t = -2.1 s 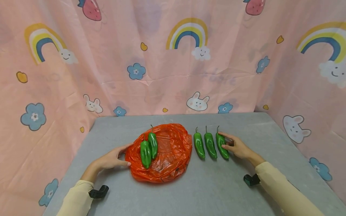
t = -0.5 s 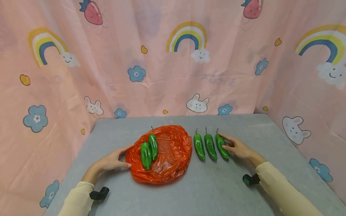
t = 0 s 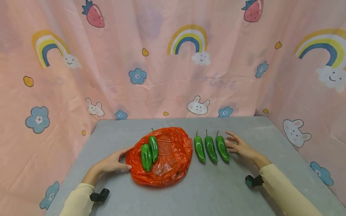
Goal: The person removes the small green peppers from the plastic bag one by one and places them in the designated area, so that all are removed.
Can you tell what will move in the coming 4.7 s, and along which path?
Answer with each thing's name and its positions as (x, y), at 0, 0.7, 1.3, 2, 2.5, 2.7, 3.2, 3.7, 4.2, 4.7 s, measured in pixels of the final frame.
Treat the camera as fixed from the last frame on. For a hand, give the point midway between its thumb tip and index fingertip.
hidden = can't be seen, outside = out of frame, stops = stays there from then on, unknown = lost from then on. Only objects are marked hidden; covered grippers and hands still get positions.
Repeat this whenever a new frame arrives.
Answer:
green pepper: (154, 149) (154, 149) (154, 149) (154, 149) (154, 149) (154, 149) (156, 148) (163, 143) (169, 141) (177, 140)
right hand: (229, 136) (212, 132) (187, 133) (165, 137) (156, 142) (155, 144) (157, 145) (165, 141) (169, 136) (178, 135)

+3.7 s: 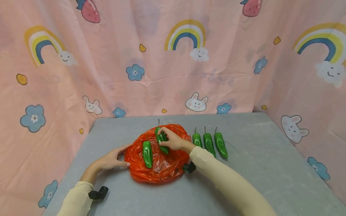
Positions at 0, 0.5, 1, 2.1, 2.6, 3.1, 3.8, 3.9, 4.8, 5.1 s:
green pepper: (162, 140) (167, 138) (175, 138) (200, 135) (213, 133) (221, 134) (227, 134) (228, 135) (234, 141) (233, 143)
right hand: (164, 139) (168, 133) (177, 132) (202, 129) (215, 128) (222, 128) (229, 129) (230, 130) (235, 135) (235, 137)

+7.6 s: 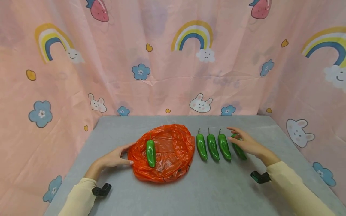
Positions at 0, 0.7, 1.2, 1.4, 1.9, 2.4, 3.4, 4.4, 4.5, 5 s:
green pepper: (151, 154) (151, 154) (151, 154) (151, 154) (151, 154) (151, 154) (150, 153) (155, 152) (156, 152) (160, 150)
right hand: (231, 132) (210, 136) (196, 139) (190, 140) (176, 144) (163, 144) (152, 151) (157, 152) (157, 152) (161, 148)

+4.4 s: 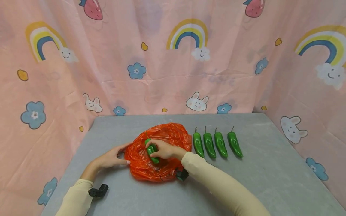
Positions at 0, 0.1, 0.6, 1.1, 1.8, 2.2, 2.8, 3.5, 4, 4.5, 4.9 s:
green pepper: (152, 151) (153, 151) (157, 149) (161, 145) (169, 143) (176, 142) (186, 140) (198, 138) (211, 134) (223, 134) (233, 133)
right hand: (153, 151) (154, 151) (158, 148) (163, 143) (171, 138) (178, 136) (187, 135) (201, 133) (213, 129) (226, 129) (235, 127)

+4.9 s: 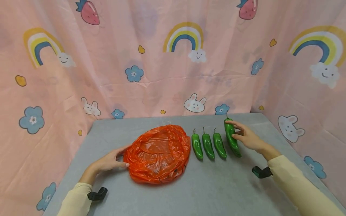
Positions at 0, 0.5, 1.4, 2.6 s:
green pepper: (231, 133) (239, 136) (246, 145) (246, 146)
right hand: (232, 128) (241, 130) (247, 139) (249, 137)

